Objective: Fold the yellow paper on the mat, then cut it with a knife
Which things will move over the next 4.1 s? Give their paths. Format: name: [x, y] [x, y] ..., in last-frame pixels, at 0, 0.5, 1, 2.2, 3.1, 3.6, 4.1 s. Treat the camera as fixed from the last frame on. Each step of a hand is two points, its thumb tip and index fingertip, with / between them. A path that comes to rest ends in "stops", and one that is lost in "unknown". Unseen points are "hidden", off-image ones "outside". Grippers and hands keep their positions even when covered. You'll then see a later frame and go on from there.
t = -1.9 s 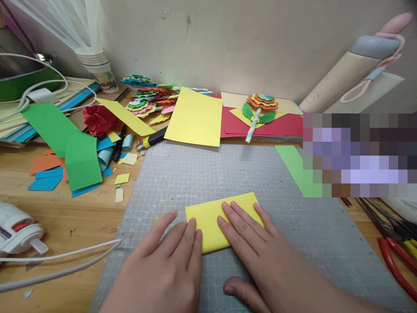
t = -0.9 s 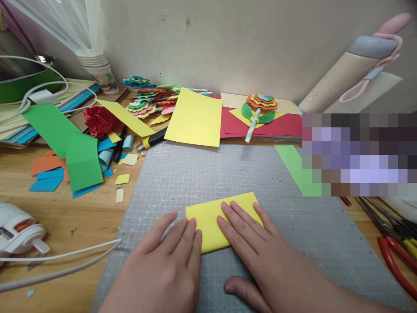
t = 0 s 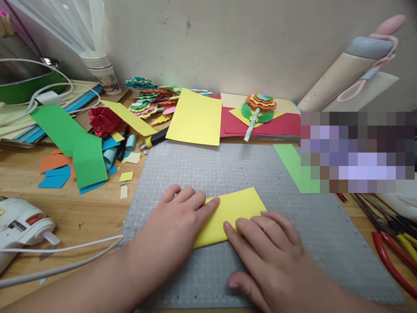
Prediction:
left hand: [205, 217]/[219, 204] [198, 215]/[220, 205] [196, 215]/[220, 207] [225, 253]/[240, 247] [198, 262]/[211, 259] [171, 265]/[189, 268] [210, 230]/[232, 219]
right hand: [225, 269]/[222, 227] [272, 250]/[251, 235] [305, 223]/[288, 233] [238, 206]/[231, 180] unknown

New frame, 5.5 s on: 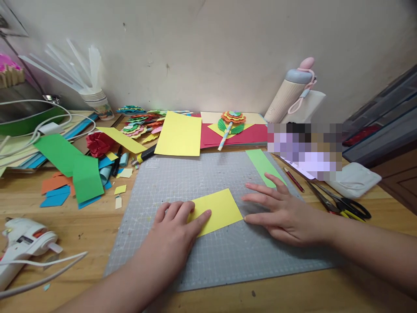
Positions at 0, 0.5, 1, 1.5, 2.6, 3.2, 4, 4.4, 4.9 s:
folded yellow paper: [214, 212] [209, 214] [205, 216] [202, 205] [191, 208] [204, 213] [198, 212] [195, 210] [194, 211]
left hand: [190, 226]/[211, 214] [196, 233]/[197, 199] [187, 212]/[193, 206] [173, 214]/[183, 212] [180, 201]/[172, 185] [194, 235]/[203, 236] [193, 233]/[191, 243] [192, 236]/[202, 234] [191, 247]/[203, 234]
right hand: [267, 221]/[248, 222] [232, 212]/[226, 182] [226, 184]/[226, 169] [233, 173]/[224, 174] [207, 244]/[196, 230] [227, 237]/[224, 243] [211, 219]/[224, 233] [209, 211]/[216, 216] [212, 211]/[216, 216]

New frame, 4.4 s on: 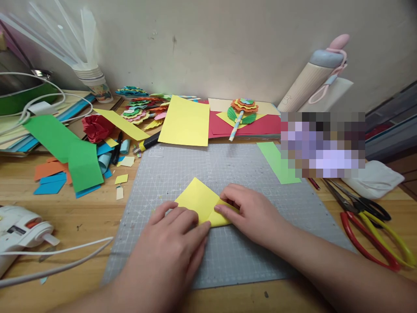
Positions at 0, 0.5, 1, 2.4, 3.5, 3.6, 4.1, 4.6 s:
left hand: [202, 233]/[212, 231] [200, 243]/[212, 229] [196, 248]/[210, 230] [195, 248]/[208, 235] [205, 221]/[213, 223] [205, 222]/[214, 221] [204, 224]/[217, 217] [202, 226]/[218, 211]
right hand: [219, 206]/[227, 211] [222, 205]/[226, 211] [222, 203]/[226, 211] [222, 202]/[232, 208] [224, 199]/[228, 209] [224, 199]/[227, 209] [224, 199]/[228, 209] [227, 212]/[230, 222]

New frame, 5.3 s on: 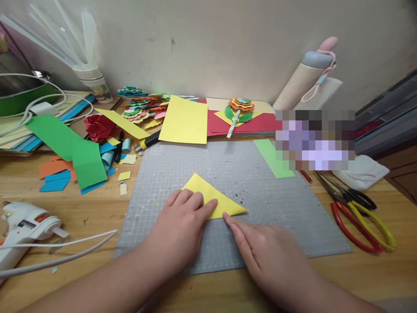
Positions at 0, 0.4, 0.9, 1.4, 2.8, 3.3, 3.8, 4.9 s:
folded yellow paper: [208, 198] [209, 199] [208, 198] [209, 199] [207, 180] [205, 201] stops
left hand: [202, 216]/[218, 205] [201, 216]/[217, 205] [202, 211]/[219, 207] [202, 212]/[218, 208] [188, 195]/[190, 197] [193, 201]/[190, 197] [200, 221]/[203, 227] [195, 223]/[202, 227]
right hand: [235, 227]/[224, 221] [259, 222]/[245, 218] [243, 232]/[231, 230] [231, 240]/[221, 243] [234, 229]/[229, 211] [223, 216]/[211, 216] [221, 210]/[224, 219] [215, 200]/[218, 205]

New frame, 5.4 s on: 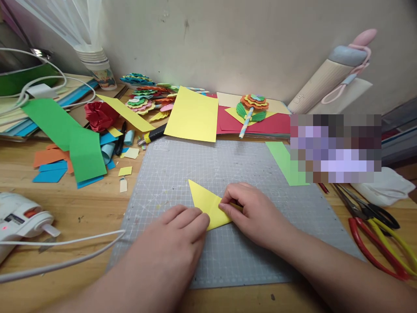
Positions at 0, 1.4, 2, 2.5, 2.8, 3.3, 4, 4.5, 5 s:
folded yellow paper: [208, 207] [211, 215] [212, 215] [210, 208] [209, 208] [209, 208] [209, 208] [217, 207] [217, 208]
left hand: [196, 250]/[207, 243] [194, 236]/[208, 233] [203, 248]/[209, 236] [203, 248]/[215, 233] [198, 249]/[213, 228] [203, 247]/[210, 239] [210, 247]/[222, 236] [206, 245]/[218, 240] [205, 242]/[220, 248]
right hand: [223, 203]/[227, 210] [241, 238]/[233, 236] [234, 242]/[225, 240] [224, 211]/[221, 205] [224, 211]/[221, 208] [225, 204]/[228, 210] [226, 204]/[227, 209] [219, 251]/[210, 225] [249, 234]/[231, 228]

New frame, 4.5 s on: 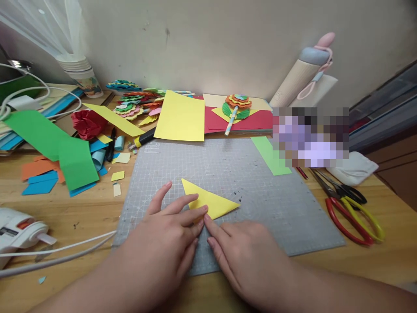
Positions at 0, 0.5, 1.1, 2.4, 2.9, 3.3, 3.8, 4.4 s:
folded yellow paper: [208, 202] [208, 203] [211, 204] [212, 196] [215, 196] [218, 197] [218, 201] [213, 202]
left hand: [200, 237]/[210, 231] [198, 233]/[213, 238] [201, 222]/[210, 218] [195, 184]/[185, 201] [195, 183]/[185, 198] [192, 187]/[183, 202] [192, 192]/[178, 210] [197, 178]/[188, 194]
right hand: [212, 241]/[204, 220] [238, 223]/[223, 220] [229, 216]/[231, 210] [210, 192]/[205, 200] [215, 193]/[213, 201] [218, 191]/[211, 196] [217, 193]/[206, 198] [238, 185]/[215, 211]

